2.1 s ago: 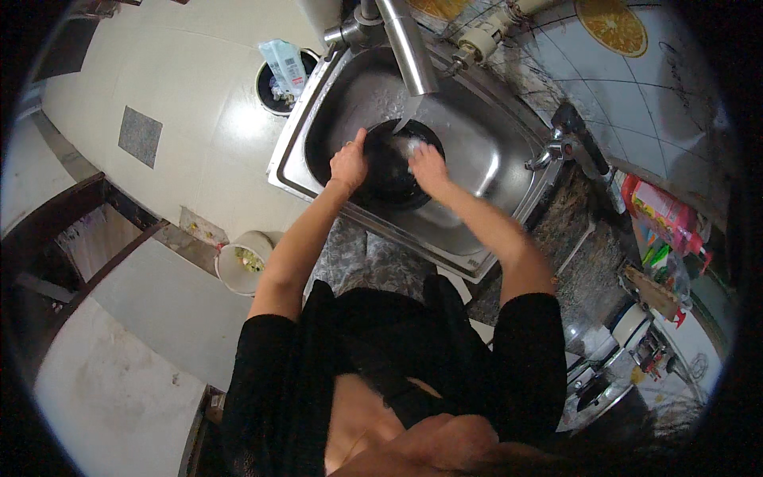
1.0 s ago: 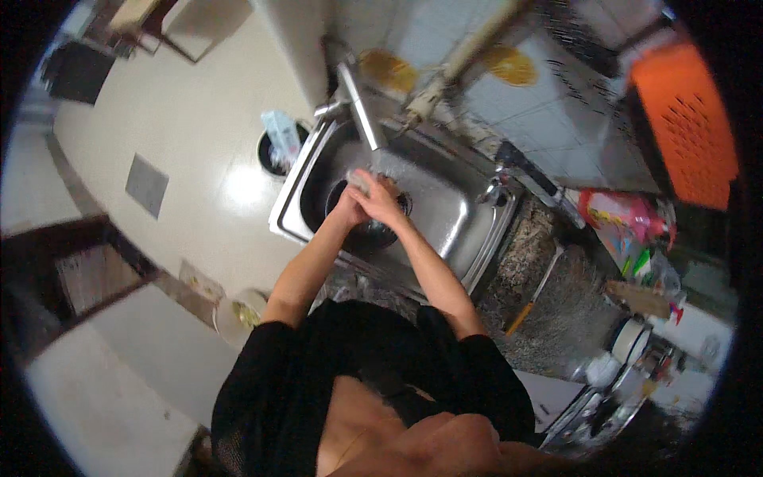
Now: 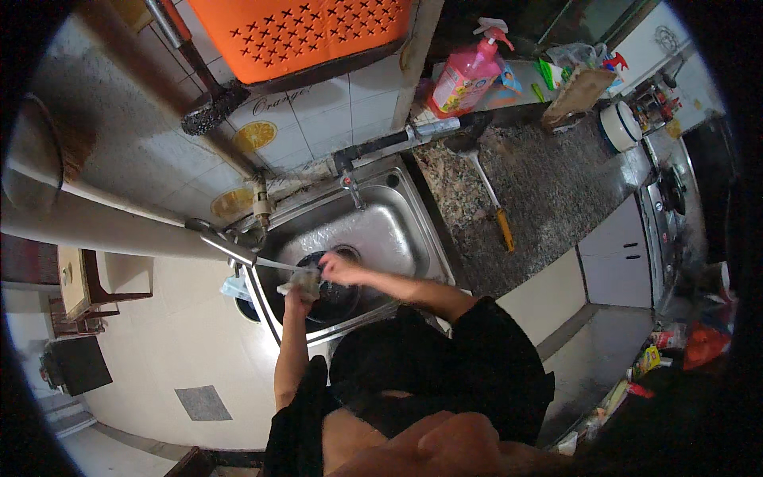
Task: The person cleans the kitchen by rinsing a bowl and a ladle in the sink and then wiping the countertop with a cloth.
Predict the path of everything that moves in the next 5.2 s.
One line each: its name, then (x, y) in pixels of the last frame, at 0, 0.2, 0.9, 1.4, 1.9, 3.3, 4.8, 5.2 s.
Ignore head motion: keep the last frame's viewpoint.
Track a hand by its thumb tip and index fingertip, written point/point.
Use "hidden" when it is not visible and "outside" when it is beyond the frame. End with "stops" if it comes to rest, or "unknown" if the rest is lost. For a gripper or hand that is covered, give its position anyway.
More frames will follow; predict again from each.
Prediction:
white cloth: (304, 284) (294, 292) (304, 290) (308, 272) (334, 275) (300, 273) stops
metal ladle with yellow handle: (490, 193) (490, 193) (375, 276) (358, 290) (372, 289) (366, 267) stops
left hand: (292, 279)/(304, 275) (299, 297)/(294, 295) (299, 293)/(301, 281) (313, 267)/(305, 266) (319, 273)/(328, 266) (290, 263)/(296, 255) (293, 263)/(312, 257) (251, 266)/(258, 262)
right hand: (326, 272)/(323, 265) (451, 199)/(455, 192) (411, 294)/(407, 284) (375, 300)/(372, 288) (391, 301)/(386, 295) (318, 254)/(320, 247) (304, 262)/(306, 264) (288, 263)/(292, 254)

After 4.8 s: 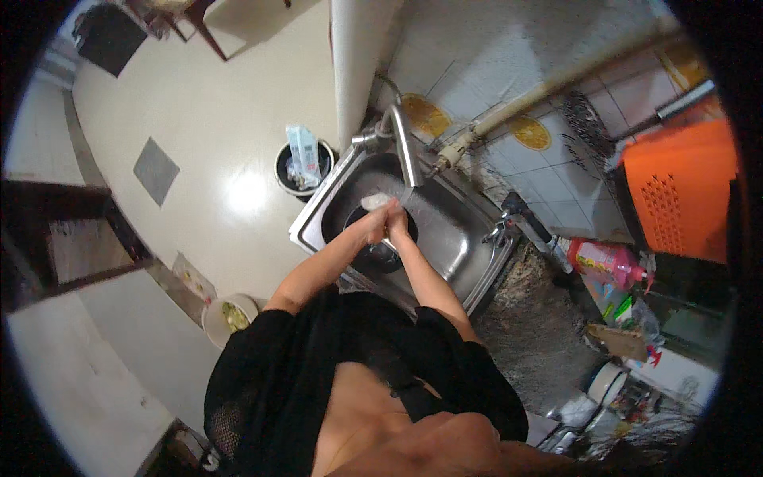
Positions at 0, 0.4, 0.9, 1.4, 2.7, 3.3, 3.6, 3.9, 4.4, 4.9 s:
white cloth: (377, 203) (375, 200) (398, 195) (392, 215) (399, 209) (405, 230) (403, 244) (409, 294) (472, 399) (479, 433)
metal faucet handle: (360, 141) (360, 141) (364, 149) (383, 163) stops
left hand: (387, 197)/(402, 210) (358, 156)/(363, 161) (360, 134)/(371, 148) (392, 187)/(396, 209) (404, 232)/(393, 219) (396, 240)/(398, 228) (402, 254)/(410, 239) (400, 285)/(400, 277) (485, 409)/(490, 400) (510, 435)/(508, 433)
right hand: (386, 202)/(382, 203) (377, 188)/(385, 186) (383, 199)/(393, 195) (405, 206)/(405, 207) (397, 198)/(399, 196) (396, 233)/(406, 220) (406, 256)/(407, 249) (422, 303)/(426, 299) (476, 401)/(486, 391) (486, 425)/(495, 423)

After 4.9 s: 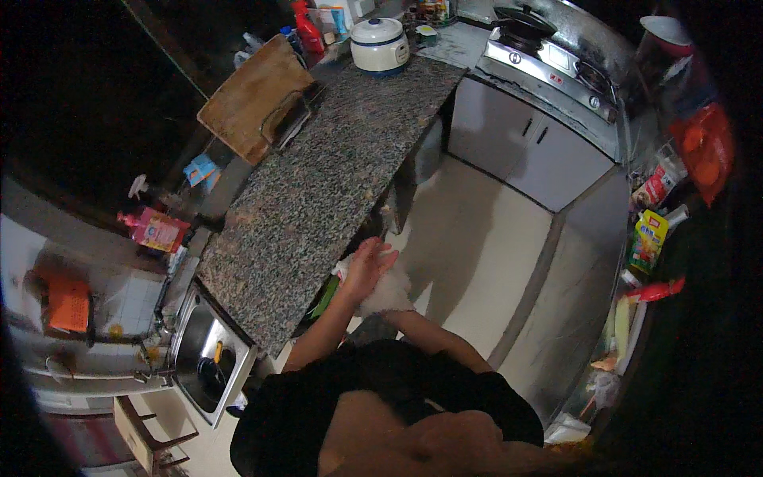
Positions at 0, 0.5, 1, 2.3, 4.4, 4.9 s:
white cloth: (384, 290) (426, 188) (458, 85) (397, 128) (278, 336) (376, 162)
left hand: (372, 242)/(379, 241) (347, 190)/(340, 184) (338, 183)/(332, 183) (378, 175)/(380, 179) (322, 362)/(327, 361) (284, 366)/(294, 373)
right hand: (358, 289)/(361, 270) (412, 186)/(407, 179) (451, 89)/(453, 82) (403, 134)/(388, 130) (286, 348)/(269, 351) (364, 162)/(360, 152)

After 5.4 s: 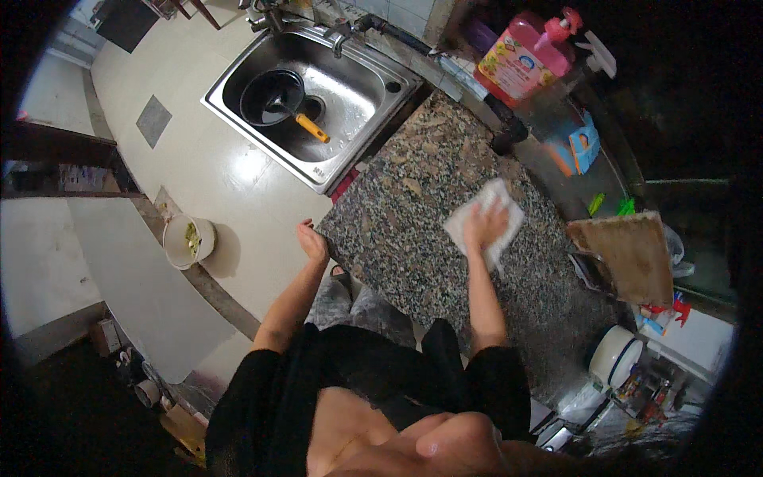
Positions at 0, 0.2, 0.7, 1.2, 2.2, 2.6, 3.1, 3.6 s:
white cloth: (485, 223) (446, 161) (368, 257) (530, 325) (505, 334) (477, 335) (346, 228) (492, 317)
left hand: (302, 225)/(309, 221) (304, 226)/(312, 222) (302, 223)/(306, 219) (295, 224)/(300, 223) (275, 214)/(281, 212) (275, 242)/(282, 247) (241, 299)/(252, 299) (281, 272)/(286, 273)
right hand: (479, 205)/(500, 199) (434, 143)/(454, 131) (348, 275)/(337, 256) (534, 309)/(543, 315) (496, 334)/(508, 319) (469, 329)/(491, 326) (315, 235)/(320, 210) (479, 317)/(491, 302)

